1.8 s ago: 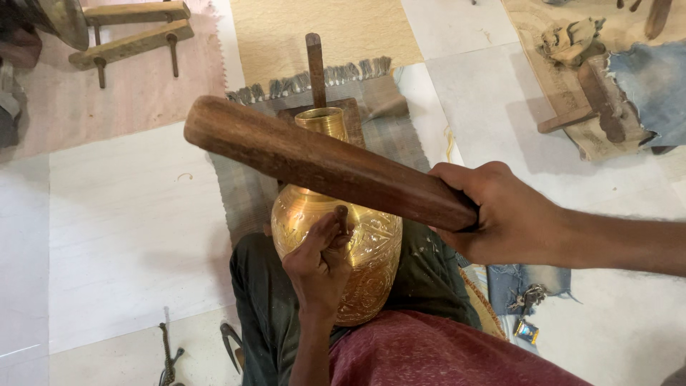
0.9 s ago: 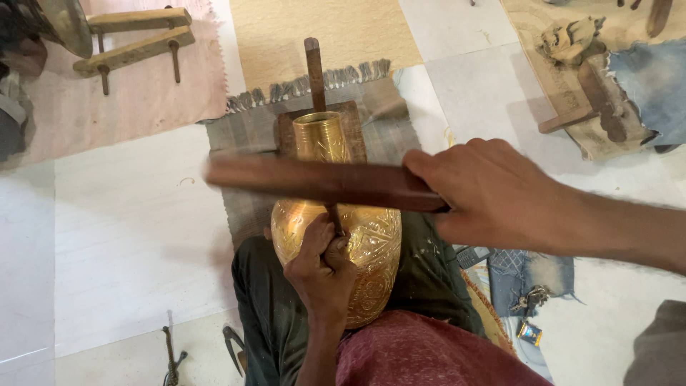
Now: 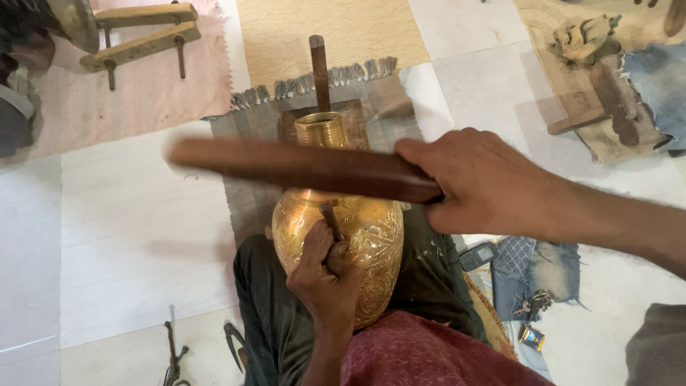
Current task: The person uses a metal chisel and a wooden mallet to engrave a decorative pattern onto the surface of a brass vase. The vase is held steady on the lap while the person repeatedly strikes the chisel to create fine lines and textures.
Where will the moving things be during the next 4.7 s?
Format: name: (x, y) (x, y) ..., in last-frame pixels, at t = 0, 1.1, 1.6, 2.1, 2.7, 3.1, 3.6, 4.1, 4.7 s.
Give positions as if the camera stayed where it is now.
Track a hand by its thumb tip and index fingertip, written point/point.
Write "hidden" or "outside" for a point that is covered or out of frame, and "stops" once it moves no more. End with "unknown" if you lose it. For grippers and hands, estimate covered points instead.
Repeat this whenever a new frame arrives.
wooden mallet stick: (309, 170) (292, 172) (282, 165) (325, 209) (329, 173) (347, 154) (344, 203) (354, 169) (350, 186)
metal chisel: (332, 223) (330, 233) (330, 227) (331, 238) (341, 222) (339, 222) (341, 235) (342, 225) (341, 224)
right hand: (434, 209)/(416, 186) (440, 219)/(414, 184) (451, 209)/(426, 182) (453, 214)/(422, 185) (413, 230)/(414, 206) (454, 213)/(443, 187) (467, 210)/(443, 186) (462, 214)/(447, 190) (460, 208)/(453, 183)

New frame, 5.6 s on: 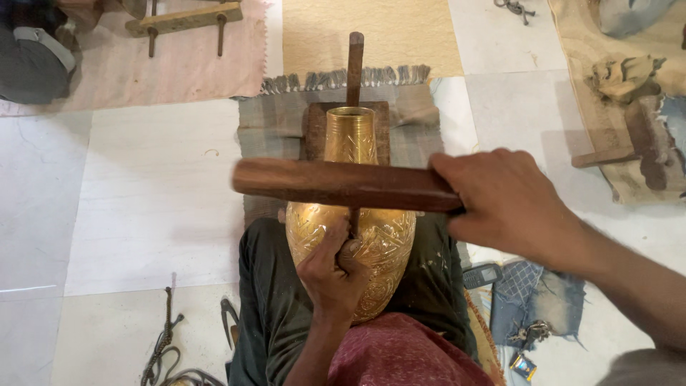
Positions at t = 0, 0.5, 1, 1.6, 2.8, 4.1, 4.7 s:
wooden mallet stick: (349, 184) (356, 172) (359, 205) (354, 189) (358, 202) (408, 167) (407, 131)
metal chisel: (354, 223) (357, 222) (354, 234) (357, 228) (357, 238) (342, 216) (348, 213)
left hand: (342, 248)/(338, 219) (339, 245)/(343, 216) (350, 240)/(346, 224) (346, 244)/(346, 220) (340, 246)/(350, 233) (325, 226)/(337, 211) (326, 223)/(342, 208)
right hand: (449, 225)/(444, 197) (449, 228)/(444, 191) (464, 228)/(459, 203) (455, 236)/(449, 204) (443, 249)/(435, 213) (433, 262)/(438, 223) (456, 232)/(463, 207)

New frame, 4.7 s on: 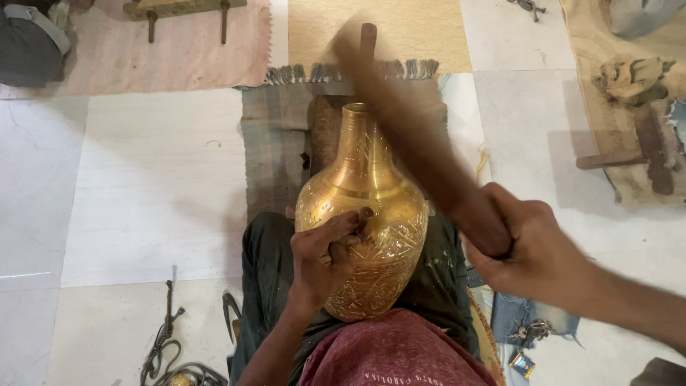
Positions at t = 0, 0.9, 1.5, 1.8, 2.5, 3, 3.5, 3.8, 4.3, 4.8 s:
wooden mallet stick: (422, 145) (395, 159) (373, 195) (378, 201) (363, 203) (369, 204) (372, 201) (367, 203) (361, 201) (363, 208)
metal chisel: (362, 220) (365, 222) (356, 224) (355, 227) (355, 231) (358, 232) (357, 230) (359, 231) (358, 233) (360, 240)
left hand: (341, 229)/(357, 216) (339, 230)/(358, 215) (344, 223)/(357, 213) (340, 227)/(352, 220) (338, 232)/(354, 218) (339, 235)/(355, 219) (339, 236)/(352, 221) (341, 236)/(355, 222) (341, 238)/(352, 221) (342, 245)/(358, 229)
right hand: (467, 242)/(474, 219) (465, 247)/(470, 219) (477, 266)/(465, 220) (489, 251)/(465, 215) (477, 262)/(460, 220) (484, 257)/(468, 222) (493, 261)/(474, 223) (478, 262)/(458, 216) (472, 270)/(450, 221) (480, 266)/(453, 222)

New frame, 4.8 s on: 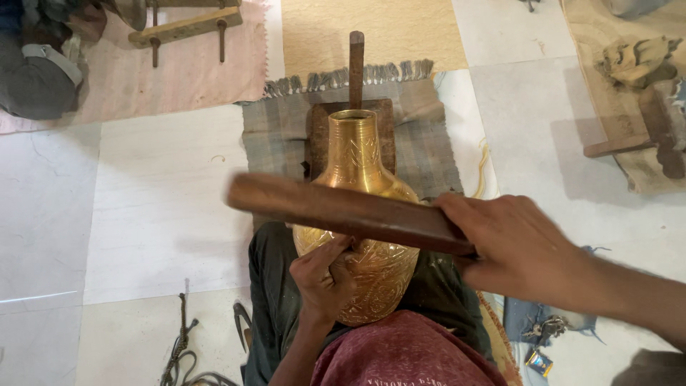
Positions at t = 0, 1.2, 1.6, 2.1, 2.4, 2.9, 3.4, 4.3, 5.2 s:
wooden mallet stick: (352, 213) (353, 237) (415, 186) (449, 235) (412, 206) (370, 173) (364, 194) (356, 142) (327, 141)
metal chisel: (353, 246) hidden (306, 227) (324, 205) (340, 219) (345, 216) (336, 223) (312, 186) (333, 195)
engraved brass vase: (356, 231) (356, 231) (356, 231) (352, 218) (350, 219) (358, 216) stops
left hand: (335, 251)/(350, 235) (334, 258)/(347, 238) (325, 241)/(308, 222) (324, 220)/(332, 208) (320, 223)/(339, 209) (315, 231)/(335, 205) (318, 230)/(335, 206) (309, 205)/(306, 174) (316, 234)/(327, 190)
right hand: (473, 265)/(443, 222) (479, 276)/(458, 242) (431, 254)/(443, 245) (431, 298)/(440, 282) (424, 270)/(436, 251) (457, 225)/(442, 193) (443, 230)/(436, 202) (405, 212)/(404, 188) (414, 183)/(411, 159)

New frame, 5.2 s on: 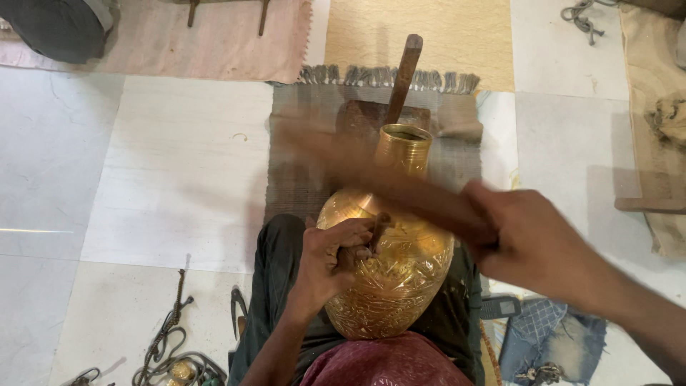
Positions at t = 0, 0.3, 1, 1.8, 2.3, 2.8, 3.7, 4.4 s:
wooden mallet stick: (386, 182) (384, 208) (392, 179) (414, 136) (386, 181) (382, 210) (389, 211) (444, 184)
left hand: (356, 268)/(373, 225) (357, 257)/(367, 227) (356, 264)/(362, 228) (359, 252)/(367, 225) (359, 267)/(365, 237) (359, 279)/(370, 232) (359, 252)/(374, 242) (352, 247)/(370, 226)
right hand: (467, 245)/(469, 220) (483, 254)/(472, 234) (477, 245)/(483, 226) (473, 242)/(477, 225) (468, 255)/(466, 225) (474, 248)/(472, 229) (489, 259)/(482, 228) (453, 266)/(460, 247)

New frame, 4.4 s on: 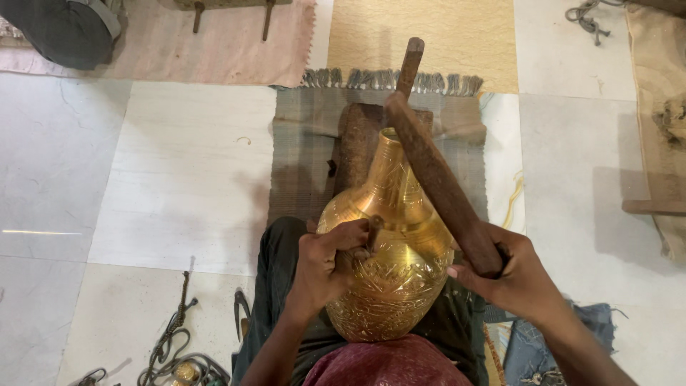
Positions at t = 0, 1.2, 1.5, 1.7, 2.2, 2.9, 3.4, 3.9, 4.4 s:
wooden mallet stick: (443, 188) (411, 229) (456, 224) (460, 222) (415, 215) (344, 196) (375, 226) (359, 213) (359, 177)
metal chisel: (373, 233) (371, 246) (355, 220) (362, 235) (377, 249) (374, 247) (382, 256) (380, 249) (375, 239)
left hand: (350, 251)/(369, 230) (348, 243)/(375, 234) (351, 228)/(366, 216) (376, 258)/(369, 232) (375, 263)/(373, 239) (374, 263)/(375, 240) (373, 260)/(377, 249) (371, 262)/(378, 246) (372, 258)/(375, 239)
right hand: (451, 270)/(459, 251) (494, 285)/(489, 255) (472, 285)/(476, 263) (449, 296)/(459, 281) (476, 276)/(469, 250) (500, 240)/(482, 219) (489, 239)/(472, 221) (478, 240)/(456, 209) (480, 231)/(463, 209)

